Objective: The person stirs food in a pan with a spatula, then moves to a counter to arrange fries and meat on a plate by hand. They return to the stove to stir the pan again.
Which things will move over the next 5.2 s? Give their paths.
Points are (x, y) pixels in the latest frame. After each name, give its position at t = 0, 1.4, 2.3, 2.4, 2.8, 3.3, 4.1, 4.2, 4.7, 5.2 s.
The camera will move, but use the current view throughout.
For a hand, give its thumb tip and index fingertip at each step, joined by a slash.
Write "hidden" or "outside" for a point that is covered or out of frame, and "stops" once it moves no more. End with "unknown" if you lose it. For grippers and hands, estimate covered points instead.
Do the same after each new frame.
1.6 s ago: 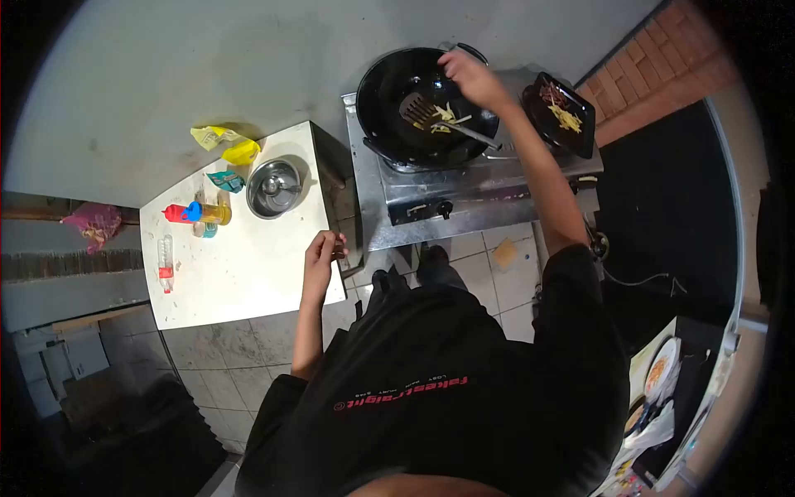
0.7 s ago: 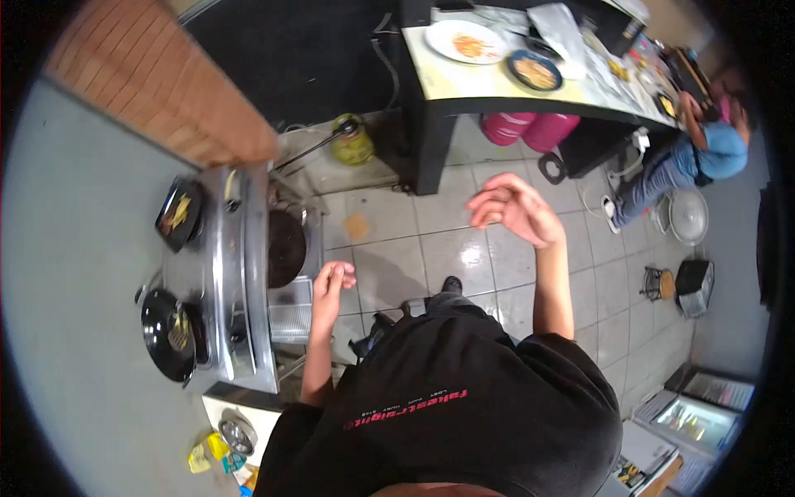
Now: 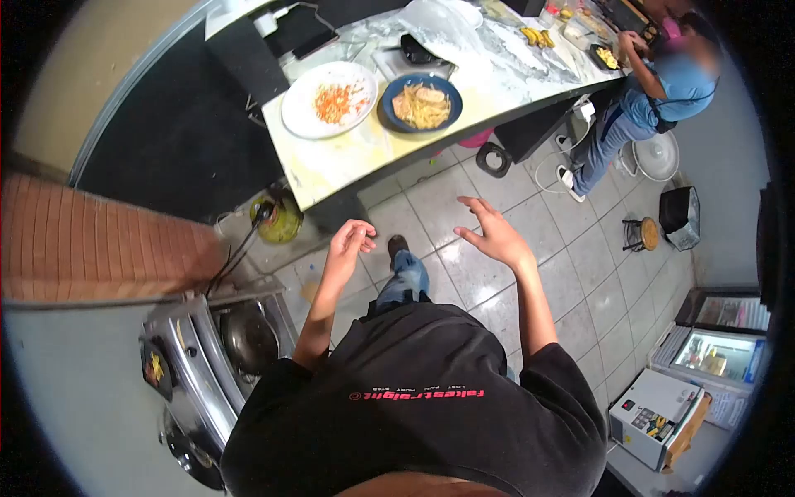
left hand: (364, 227)/(372, 230) (366, 116)/(373, 123) (372, 117)/(379, 121) stops
right hand: (460, 232)/(463, 202) (427, 119)/(427, 105) (440, 110)/(435, 94) (439, 117)/(437, 97) (425, 115)/(435, 95) (421, 114)/(430, 98) (420, 120)/(427, 99) (424, 119)/(427, 98) (419, 121)/(423, 93) (418, 116)/(424, 98)

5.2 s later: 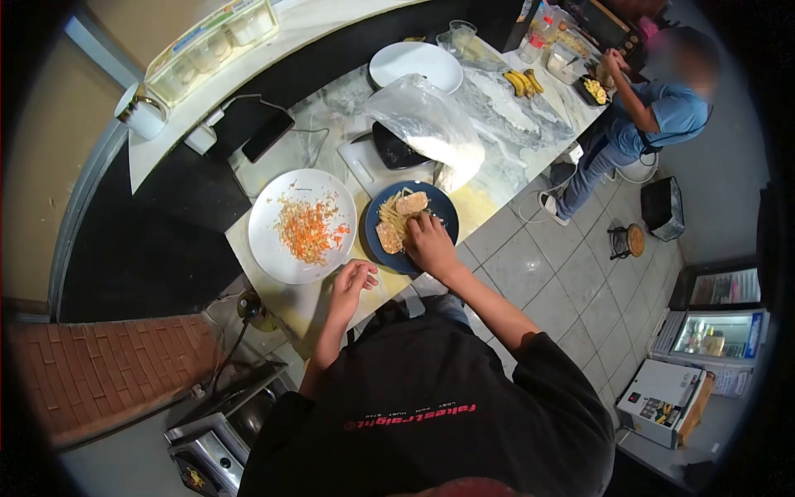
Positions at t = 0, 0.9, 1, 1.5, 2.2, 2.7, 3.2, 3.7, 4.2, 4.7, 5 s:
right hand: (410, 246)/(414, 225) (412, 246)/(412, 230) (413, 255)/(411, 223) (421, 242)/(413, 228) (410, 252)/(395, 223) (420, 249)/(403, 227) (438, 263)/(420, 222) (426, 250)/(418, 218) (423, 242)/(417, 226) (406, 252)/(410, 219) (409, 253)/(404, 224)

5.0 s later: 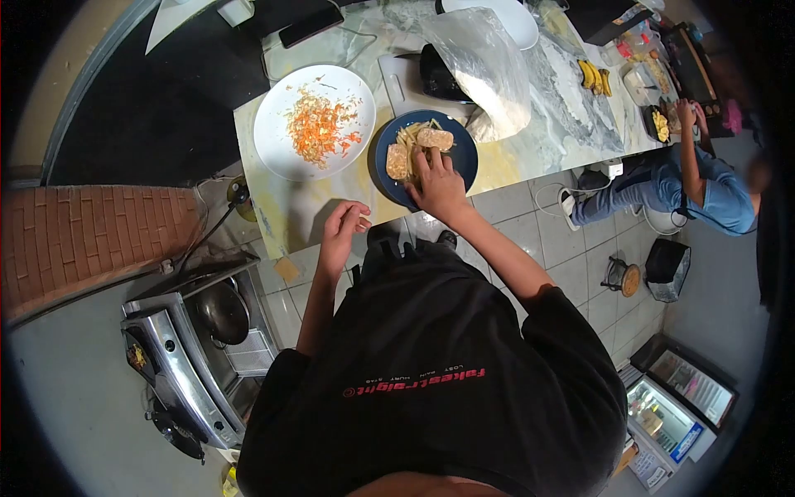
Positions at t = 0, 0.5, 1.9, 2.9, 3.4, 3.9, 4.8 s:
handful of french fries: (422, 166) (423, 165) (423, 165) (425, 165) (430, 165) (439, 158) (442, 148)
right hand: (414, 185)/(421, 154) (417, 181)/(422, 154) (431, 183)/(432, 159) (433, 174)/(429, 160) (433, 176)/(426, 159) (430, 159)/(430, 158) (448, 122)/(436, 135)

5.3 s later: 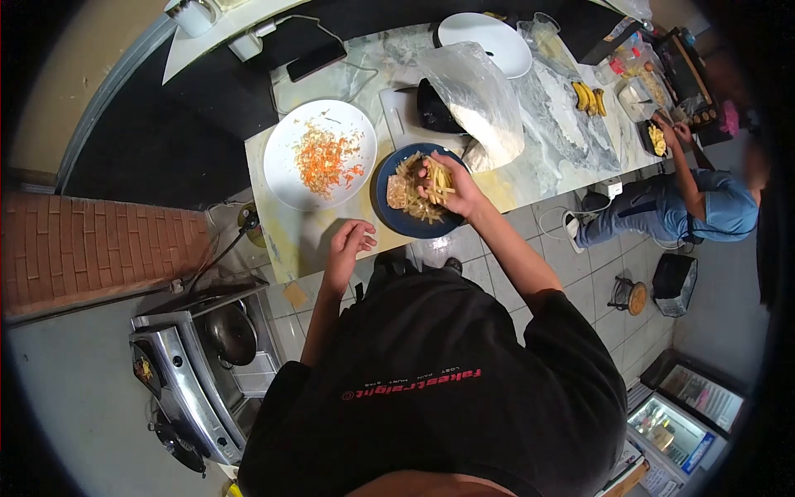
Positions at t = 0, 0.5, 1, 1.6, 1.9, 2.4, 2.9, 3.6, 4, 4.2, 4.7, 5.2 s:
left hand: (361, 225)/(371, 228) (359, 222)/(369, 225) (404, 165)/(405, 162) (434, 151)/(435, 145) (435, 147)/(436, 143) (420, 133)/(420, 130) (430, 157)/(430, 155) (437, 151)/(438, 149) (417, 124)/(417, 121) (436, 160)/(434, 156) (410, 176)/(411, 171) (433, 196)/(421, 197)
right hand: (435, 153)/(429, 164) (432, 156)/(419, 153) (427, 160)/(415, 164) (427, 163)/(420, 168) (424, 161)/(416, 165) (419, 164)/(412, 166) (420, 172)/(415, 170) (422, 167)/(419, 170) (441, 151)/(427, 169) (441, 153)/(429, 161) (439, 155)/(425, 161) (438, 141)/(428, 161)

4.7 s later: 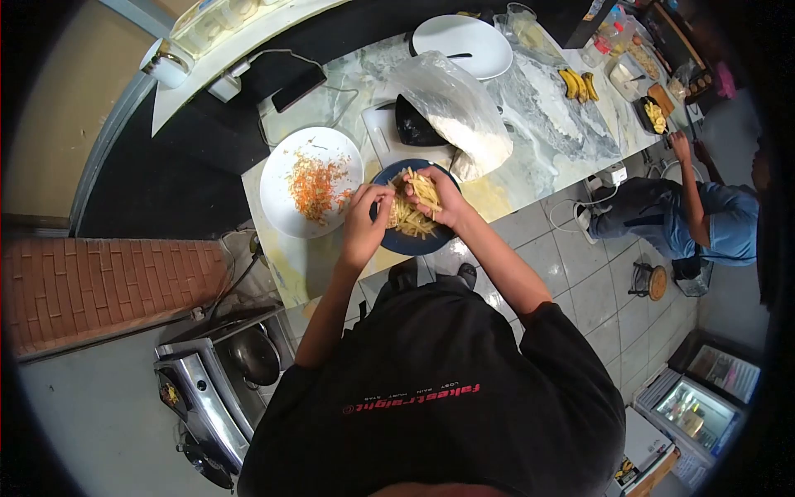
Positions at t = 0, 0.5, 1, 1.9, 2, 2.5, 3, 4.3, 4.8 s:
handful of french fries: (424, 191) (414, 189) (407, 192) (412, 199) stops
left hand: (390, 198)/(391, 193) (416, 215)/(406, 217) (413, 217)/(397, 212) (409, 212)/(396, 211) (406, 211)/(393, 205) (399, 220)/(395, 202) (408, 229)/(405, 206) (404, 228)/(402, 223) (408, 225)/(404, 217)

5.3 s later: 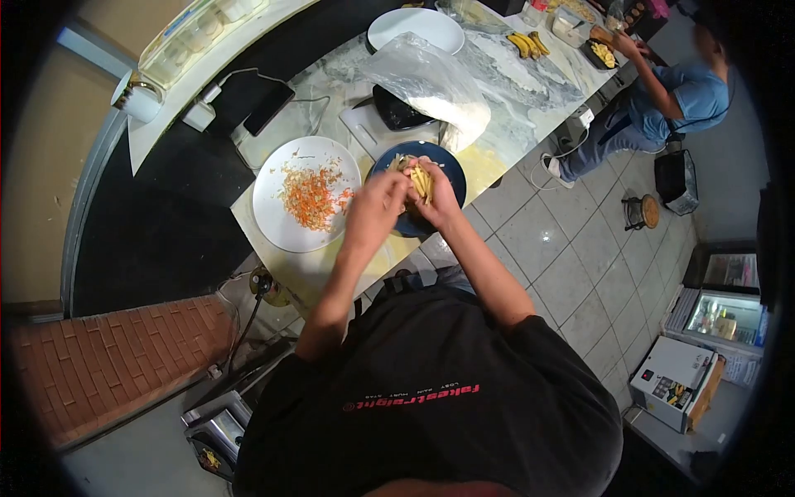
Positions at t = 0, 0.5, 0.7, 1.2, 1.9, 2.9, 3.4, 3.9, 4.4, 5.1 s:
handful of french fries: (420, 183) (417, 189) (416, 189) (419, 184) (418, 185) (418, 186) (426, 185) (429, 189) (441, 175) (435, 175)
left hand: (406, 189)/(405, 181) (427, 164)/(420, 165) (421, 155)/(416, 155) (423, 165)/(419, 162) (403, 183)/(401, 179) (418, 194)/(414, 176) (340, 222)/(338, 208) (329, 227)/(328, 217) (345, 230)/(344, 223) (408, 204)/(401, 195)
right hand: (426, 158)/(415, 160) (412, 171)/(402, 177) (413, 170)/(400, 177) (422, 157)/(407, 161) (412, 163)/(406, 171) (411, 162)/(402, 166) (416, 162)/(420, 174) (412, 174)/(403, 174) (414, 160)/(421, 174) (416, 156)/(417, 164)

